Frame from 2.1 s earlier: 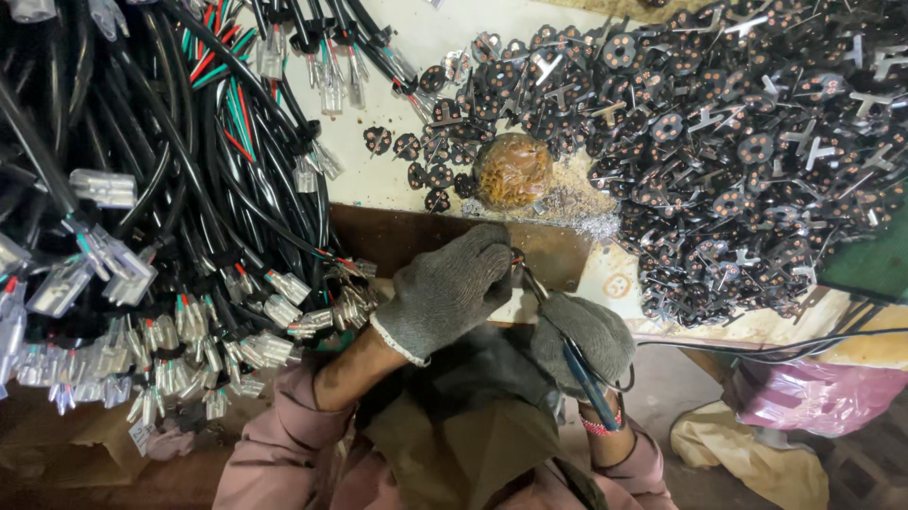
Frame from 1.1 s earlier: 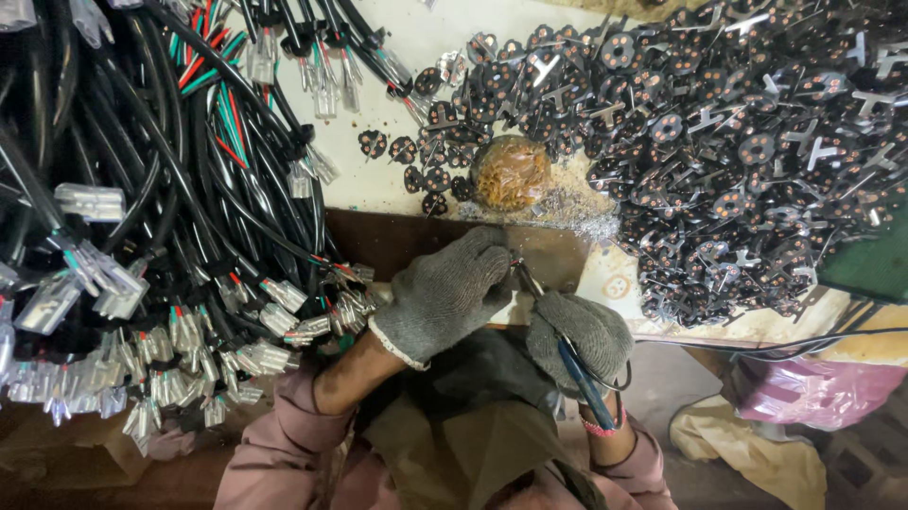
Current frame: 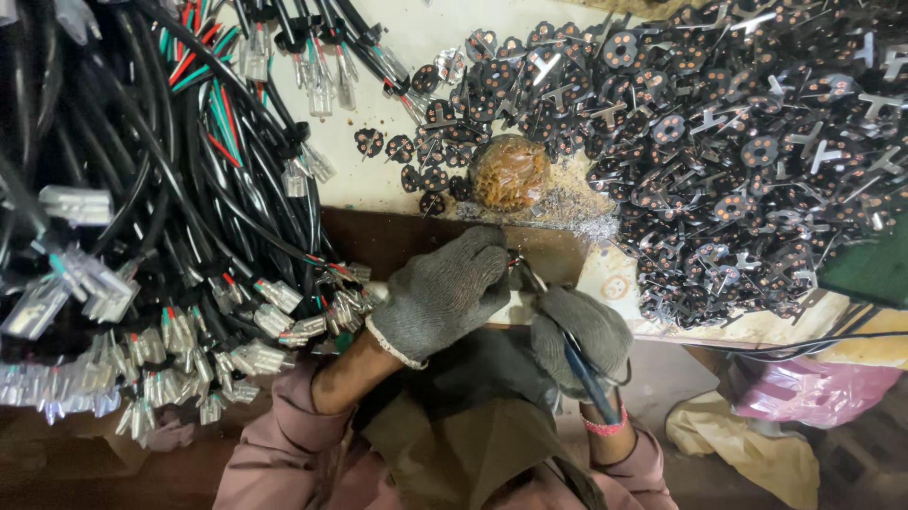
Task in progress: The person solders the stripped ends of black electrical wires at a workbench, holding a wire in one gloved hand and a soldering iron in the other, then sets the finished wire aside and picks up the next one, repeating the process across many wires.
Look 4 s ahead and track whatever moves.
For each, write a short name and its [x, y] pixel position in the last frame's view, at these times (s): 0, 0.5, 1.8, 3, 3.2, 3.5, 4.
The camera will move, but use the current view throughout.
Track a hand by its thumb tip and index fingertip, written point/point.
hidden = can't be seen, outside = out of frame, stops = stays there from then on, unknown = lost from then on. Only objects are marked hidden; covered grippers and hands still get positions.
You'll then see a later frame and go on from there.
soldering iron with blue handle: [570, 344] [603, 312] [581, 280] [589, 317] [548, 307] [612, 291] [613, 288]
black cable with red and green leads: [472, 286] [461, 276] [456, 262] [472, 281] [470, 282] [567, 283] hidden
small black contact disc with metal tab: [512, 259] [497, 254] [499, 245] [514, 263] [499, 267] hidden hidden
small black contact disc with metal tab: hidden hidden [569, 237] [547, 231] stops
left hand: [502, 295]/[500, 265] [485, 271]/[482, 260] [482, 244]/[474, 246] [502, 273]/[505, 257] [473, 286]/[470, 255] [521, 292]/[538, 246] [400, 11]/outside
right hand: [539, 332]/[553, 304] [549, 273]/[572, 269] [546, 241]/[584, 219] [558, 284]/[565, 280] [522, 276]/[543, 260] [579, 244]/[584, 243] [581, 250]/[600, 242]

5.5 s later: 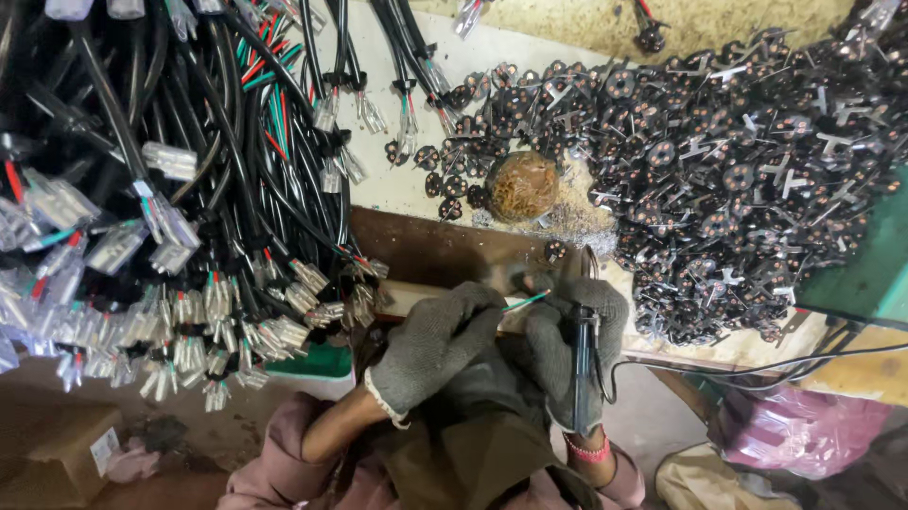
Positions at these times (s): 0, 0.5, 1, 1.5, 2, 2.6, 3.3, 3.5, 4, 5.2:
soldering iron with blue handle: [585, 337] [599, 358] [592, 358] [592, 351] [588, 352] [572, 334] [566, 368] stops
black cable with red and green leads: [497, 312] [504, 327] [495, 332] [501, 332] [492, 313] [455, 284] [471, 292] [472, 294] [477, 300] [477, 287]
small black contact disc with metal tab: [555, 251] [555, 251] [555, 251] [555, 251] [555, 251] [537, 266] [521, 266] stops
left hand: [489, 320]/[492, 306] [500, 341]/[507, 317] [498, 338]/[506, 324] [508, 337]/[512, 325] [510, 313]/[507, 301] [477, 275]/[465, 265] [499, 287]/[490, 284] [501, 290]/[493, 286] [510, 300]/[499, 290] [508, 289]/[507, 275]
right hand: [539, 318]/[556, 299] [528, 321]/[560, 300] [579, 327]/[588, 304] [528, 321]/[574, 297] [540, 305]/[562, 302] [531, 286]/[559, 274] [545, 350]/[560, 319] [543, 351]/[560, 322] [537, 351]/[554, 324] [528, 336]/[545, 318]

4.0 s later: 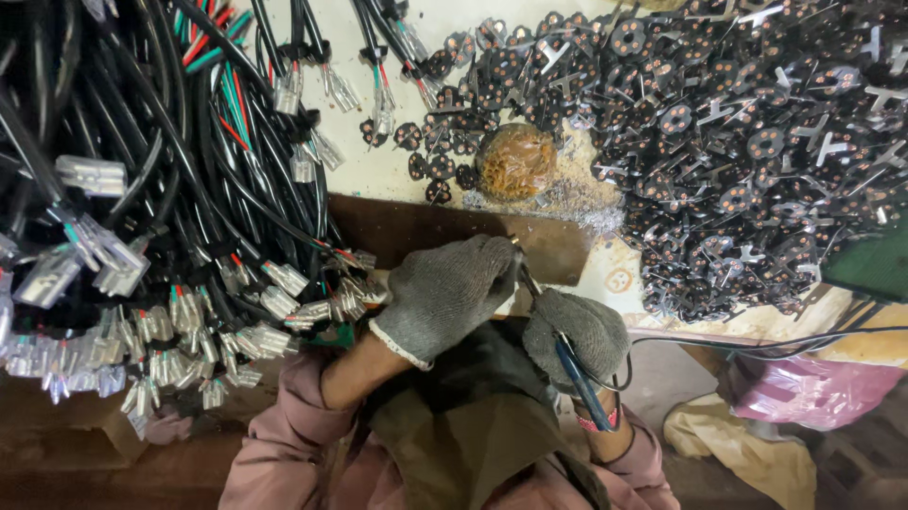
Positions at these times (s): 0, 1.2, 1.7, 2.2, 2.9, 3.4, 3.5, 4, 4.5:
soldering iron with blue handle: [565, 348] [567, 341] [563, 315] [569, 313] [580, 325] [575, 329] [572, 330] [571, 346] [603, 311]
black cable with red and green leads: [477, 275] [476, 261] [474, 250] [476, 245] [477, 263] [481, 258] [479, 260] [483, 269] [482, 253]
left hand: [512, 273]/[499, 263] [509, 261]/[507, 247] [510, 246]/[503, 240] [510, 244]/[503, 239] [511, 275]/[507, 264] [511, 260]/[510, 251] [510, 266]/[507, 255] [518, 286]/[508, 267] [513, 250]/[504, 246]
right hand: [542, 323]/[559, 296] [532, 308]/[549, 290] [542, 261]/[557, 241] [537, 288]/[549, 269] [538, 304]/[552, 283] [543, 311]/[555, 289] [541, 313]/[555, 292] [538, 313]/[551, 298] [583, 264]/[582, 266]

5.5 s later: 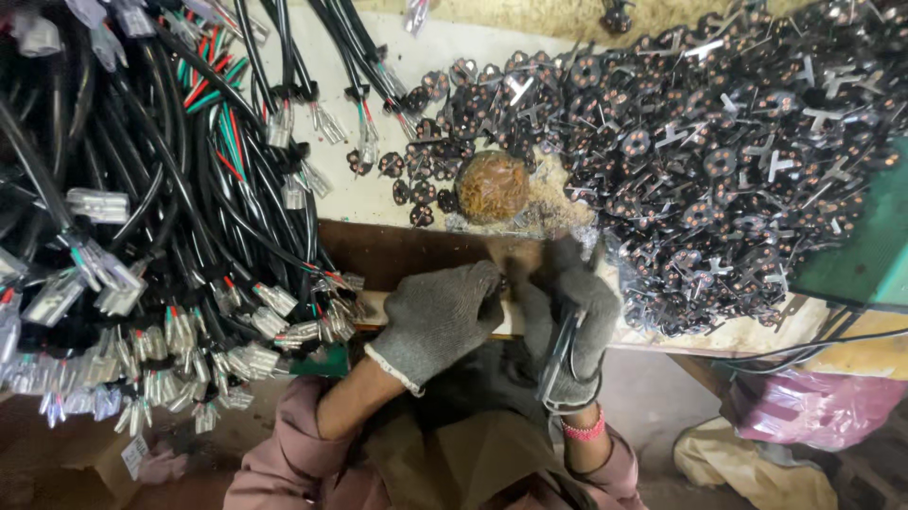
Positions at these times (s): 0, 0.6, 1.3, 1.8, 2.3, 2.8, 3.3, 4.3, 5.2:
soldering iron with blue handle: [567, 329] [557, 342] [572, 331] [574, 333] [569, 338] [587, 325] [579, 317] [586, 335] [548, 336]
black cable with red and green leads: [468, 297] [487, 291] [489, 305] [482, 297] [481, 292] [477, 292] [476, 287] [422, 185] [474, 297]
small black contact disc with metal tab: [501, 285] [506, 276] [531, 277] [505, 257] [499, 255] [503, 256] [502, 253] [438, 135] [507, 276]
left hand: [497, 306]/[490, 290] [492, 299]/[496, 279] [483, 321]/[497, 267] [494, 311]/[498, 289] [496, 296]/[493, 281] [492, 295]/[491, 277] [496, 293]/[492, 280] [460, 173]/[455, 168] [492, 289]/[492, 271]
right hand: [511, 281]/[548, 269] [512, 315]/[536, 292] [506, 310]/[542, 290] [530, 301]/[575, 301] [522, 307]/[558, 293] [537, 312]/[577, 272] [529, 305]/[557, 267] [540, 299]/[587, 291] [513, 298]/[530, 275]

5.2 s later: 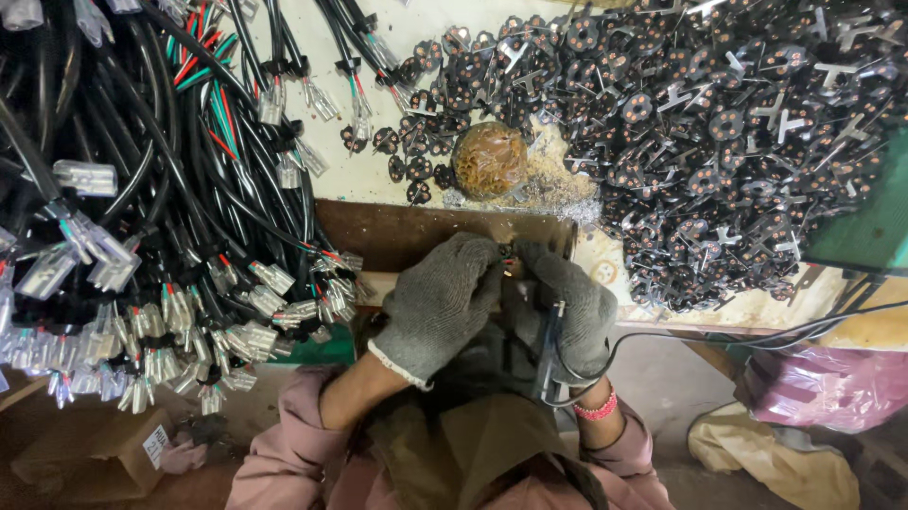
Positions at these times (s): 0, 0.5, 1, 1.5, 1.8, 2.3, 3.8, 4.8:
soldering iron with blue handle: [553, 319] [558, 313] [562, 306] [571, 341] [555, 360] [564, 346] [566, 348] [569, 355]
left hand: [495, 272]/[495, 254] [497, 277]/[493, 258] [498, 268]/[493, 249] [499, 261]/[491, 250] [507, 293]/[501, 267] [506, 277]/[505, 257] [505, 290]/[504, 266] [502, 286]/[502, 264]
right hand: [517, 281]/[534, 258] [512, 277]/[528, 249] [511, 274]/[520, 242] [534, 325]/[549, 305] [521, 339]/[537, 317] [530, 328]/[547, 308] [530, 327]/[544, 309] [548, 331]/[560, 309]

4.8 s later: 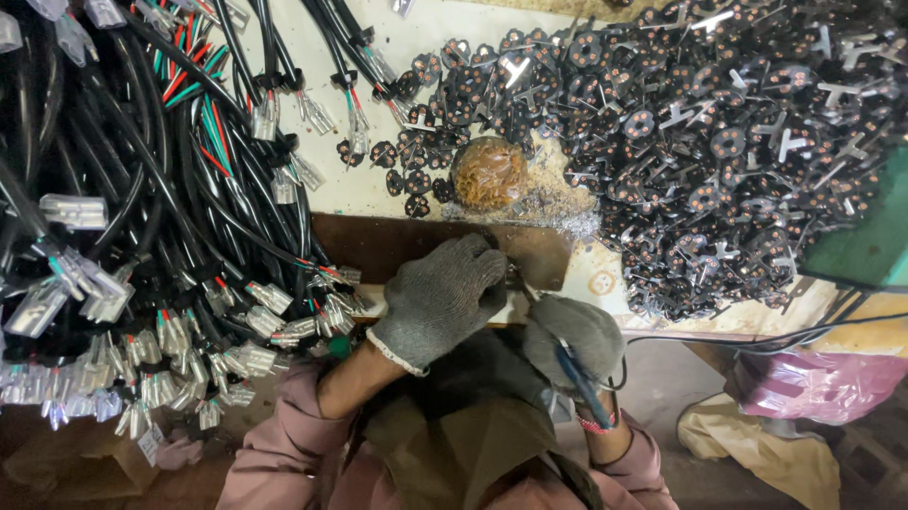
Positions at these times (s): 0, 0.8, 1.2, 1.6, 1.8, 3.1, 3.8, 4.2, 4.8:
soldering iron with blue handle: [565, 356] [592, 269] [617, 328] [576, 244] [590, 246] [576, 316] [573, 298] [528, 316] [537, 313]
black cable with red and green leads: [474, 289] [454, 274] [454, 268] [452, 270] [453, 271] [487, 255] [466, 261] [463, 277] [468, 286]
small black contact disc with metal tab: [511, 269] [482, 259] [484, 252] [483, 254] [483, 255] [508, 235] [485, 245] [484, 260] hidden
small black contact disc with metal tab: hidden hidden [568, 178] [546, 186] [548, 195] hidden [533, 246] [517, 251] [519, 243]
left hand: [499, 289]/[498, 268] [477, 272]/[479, 258] [479, 266]/[475, 253] [476, 266]/[474, 252] [477, 265]/[475, 254] [483, 279]/[504, 254] [473, 275]/[484, 245] [470, 282]/[476, 250] [469, 302]/[477, 279]
right hand: [543, 332]/[555, 310] [563, 209]/[588, 192] [575, 264]/[609, 249] [549, 202]/[577, 172] [557, 212]/[581, 181] [528, 286]/[561, 258] [533, 267]/[550, 247] [522, 292]/[511, 254] [518, 278]/[530, 258]

